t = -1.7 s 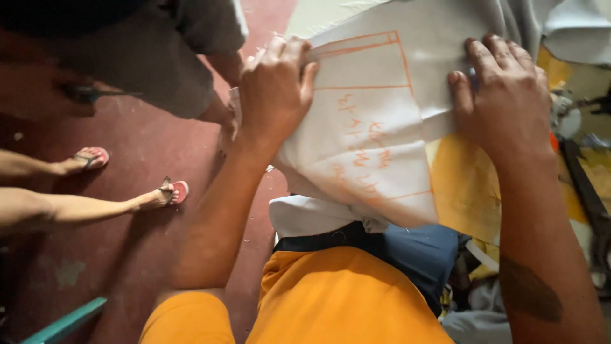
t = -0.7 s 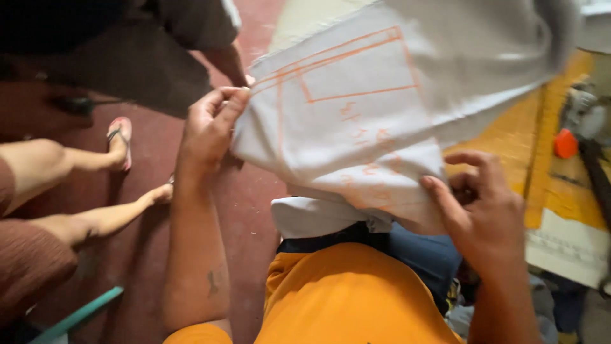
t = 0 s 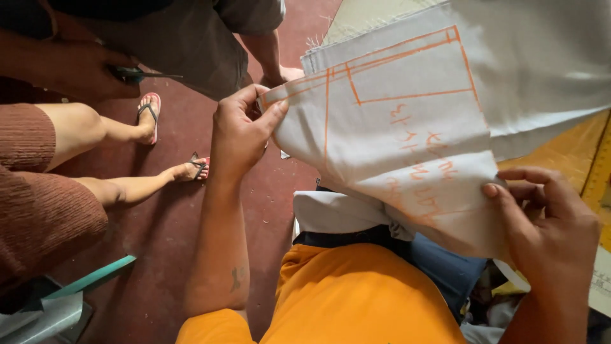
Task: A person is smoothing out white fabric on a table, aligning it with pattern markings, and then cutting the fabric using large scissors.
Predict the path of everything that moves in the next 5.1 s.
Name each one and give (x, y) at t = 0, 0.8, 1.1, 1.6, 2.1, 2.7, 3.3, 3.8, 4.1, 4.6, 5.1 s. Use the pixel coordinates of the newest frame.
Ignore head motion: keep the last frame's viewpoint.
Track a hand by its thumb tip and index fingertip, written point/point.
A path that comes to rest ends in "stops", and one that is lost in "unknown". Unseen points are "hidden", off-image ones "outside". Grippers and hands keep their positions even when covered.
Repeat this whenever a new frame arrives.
white fabric piece with orange pattern markings: (391, 139) (405, 127) (399, 126) (400, 129) (400, 129) (404, 128) (408, 135) (410, 129) stops
left hand: (283, 102)/(278, 111) (315, 70)/(304, 69) (293, 84)/(279, 95) (293, 86)/(282, 81) (291, 85)/(287, 71) (299, 77)/(289, 48) (376, 70)/(374, 58) (373, 59)/(386, 32) (372, 57)/(384, 32) (373, 57)/(382, 31) (391, 66)/(397, 32)
right hand: (494, 184)/(509, 177) (494, 189)/(506, 176) (494, 188)/(506, 173) (490, 192)/(506, 174) (489, 191)/(505, 173) (487, 189)/(500, 174) (488, 190)/(500, 175) (490, 186)/(496, 170) (488, 183)/(486, 149) (490, 180)/(485, 134) (487, 181)/(479, 137)

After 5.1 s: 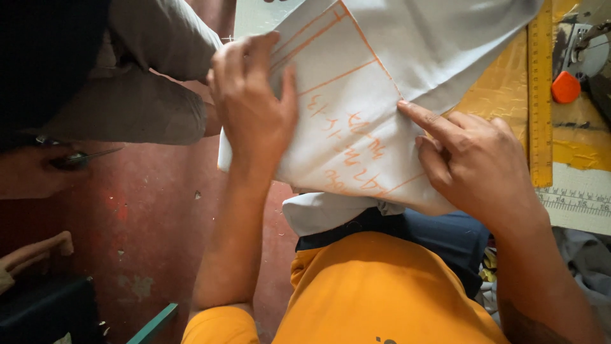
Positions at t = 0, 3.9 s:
white fabric piece with orange pattern markings: (332, 117) (324, 126)
large black scissors: (602, 101) (559, 204)
left hand: (290, 69)/(280, 37) (374, 129)/(333, 62)
right hand: (425, 143)/(402, 104) (584, 267)/(593, 291)

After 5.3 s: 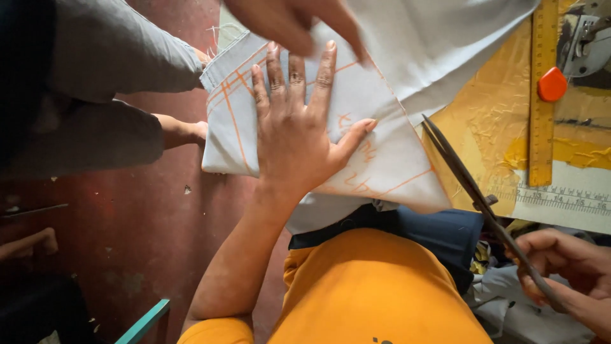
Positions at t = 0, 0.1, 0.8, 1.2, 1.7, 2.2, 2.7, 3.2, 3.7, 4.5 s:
large black scissors: (481, 203) (475, 202) (455, 186) (467, 188) (476, 190) (472, 189) (480, 190) (487, 196) stops
left hand: (375, 120)/(330, 46) (375, 120)/(330, 45) (375, 120)/(330, 45) (374, 120)/(330, 45) (374, 121)/(329, 46) (377, 135)/(333, 61) (381, 136)/(329, 61) (386, 134)/(330, 61) stops
right hand: (523, 263)/(511, 251) (516, 263)/(507, 254) (498, 251)/(481, 232) (504, 251)/(492, 235) (510, 258)/(502, 237) (505, 257)/(499, 234) (514, 260)/(503, 237) (523, 264)/(511, 236) stops

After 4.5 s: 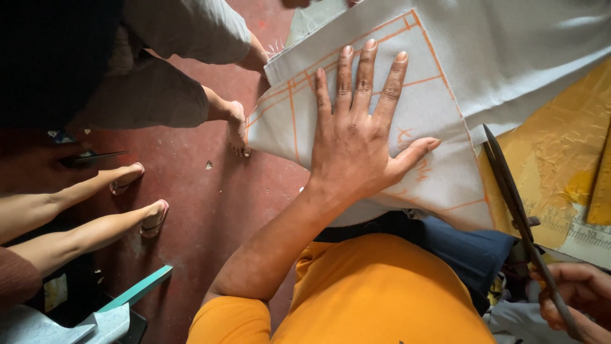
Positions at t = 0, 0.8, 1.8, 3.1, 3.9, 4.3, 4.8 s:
large black scissors: (522, 223) (520, 223) (503, 227) (489, 199) (490, 199) (493, 201) (496, 202)
left hand: (439, 141)/(402, 56) (439, 140)/(402, 57) (429, 132)/(407, 56) stops
right hand: (550, 301)/(536, 269) (549, 297)/(538, 268) (526, 303)/(519, 282) (508, 279)/(498, 254) (509, 277)/(497, 256) (514, 276)/(500, 252) (515, 280)/(506, 254)

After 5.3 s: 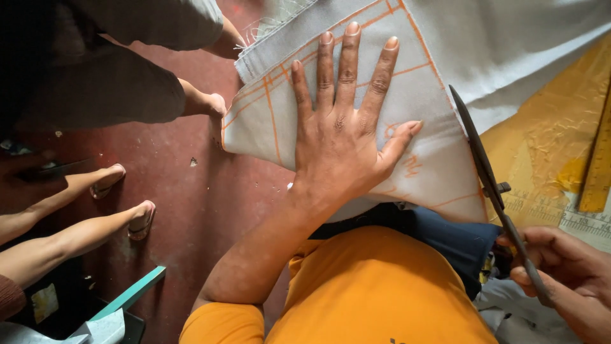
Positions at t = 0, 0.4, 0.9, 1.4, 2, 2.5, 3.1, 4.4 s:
large black scissors: (494, 190) (490, 191) (485, 188) (484, 190) (486, 194) (483, 191) (480, 190) (499, 199)
right hand: (512, 265)/(504, 239) (509, 264)/(501, 240) (511, 264)/(500, 239) (501, 267)/(491, 243) (504, 275)/(495, 252) (478, 274)/(546, 272) (479, 278)/(510, 274) (495, 271)/(524, 272)

